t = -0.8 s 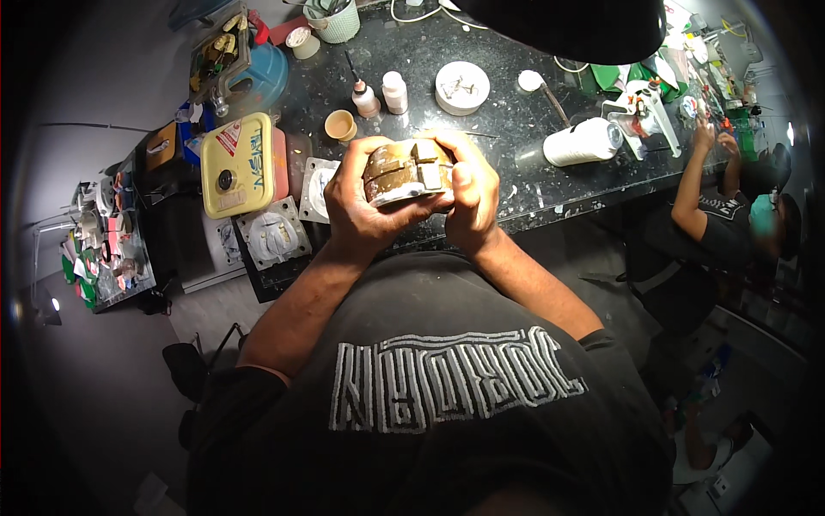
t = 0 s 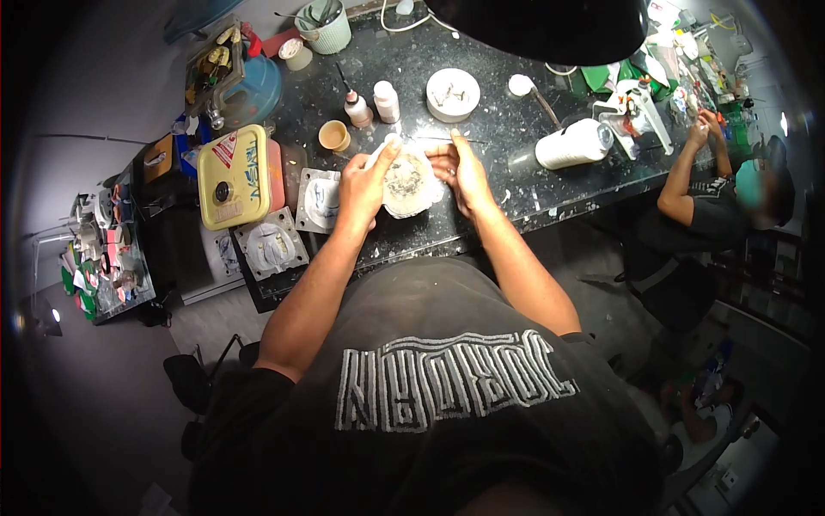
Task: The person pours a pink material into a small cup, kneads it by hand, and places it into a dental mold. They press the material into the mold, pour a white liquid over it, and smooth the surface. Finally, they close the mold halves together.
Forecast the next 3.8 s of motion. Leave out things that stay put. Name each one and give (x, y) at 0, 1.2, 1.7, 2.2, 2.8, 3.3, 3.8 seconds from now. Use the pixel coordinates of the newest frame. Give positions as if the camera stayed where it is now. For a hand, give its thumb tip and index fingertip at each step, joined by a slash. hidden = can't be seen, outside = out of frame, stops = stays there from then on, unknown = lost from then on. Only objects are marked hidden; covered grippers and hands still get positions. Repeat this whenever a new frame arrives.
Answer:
brass dental flask: (409, 182) (422, 178) (418, 174) (409, 175) (401, 150) (407, 136) (425, 170)
left hand: (395, 143)/(389, 159) (430, 203)/(403, 160) (424, 196)/(409, 160) (390, 148)/(402, 153) (439, 166)/(395, 130) (441, 148)/(392, 117) (383, 149)/(395, 147)
right hand: (454, 130)/(427, 148) (481, 136)/(442, 140) (470, 127)/(440, 141) (438, 122)/(422, 144) (443, 135)/(417, 122) (433, 120)/(423, 109) (462, 134)/(433, 137)

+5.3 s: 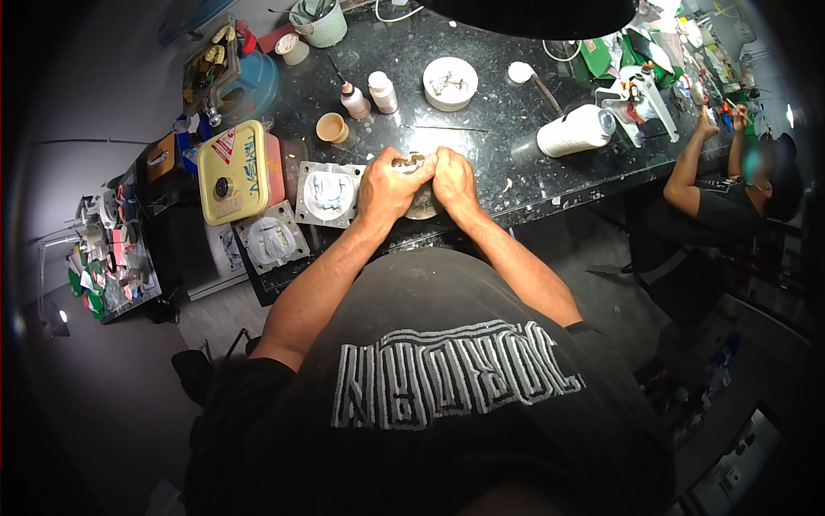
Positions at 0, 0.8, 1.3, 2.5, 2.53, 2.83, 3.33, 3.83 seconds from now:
brass dental flask: (416, 181) (414, 170) (413, 170) (425, 185) (423, 183) (425, 188) (413, 201) (381, 377)
left hand: (435, 166)/(403, 167) (382, 151)/(399, 149) (432, 158)/(402, 148) (415, 171)/(420, 174) (413, 170)/(420, 173) (413, 169)/(420, 169) (405, 202)/(408, 193) (384, 384)/(369, 378)
right hand: (435, 155)/(432, 160) (417, 160)/(421, 149) (421, 175)/(414, 146) (454, 137)/(436, 164) (459, 142)/(439, 170) (445, 164)/(445, 194) (432, 178)/(433, 197) (441, 250)/(456, 257)

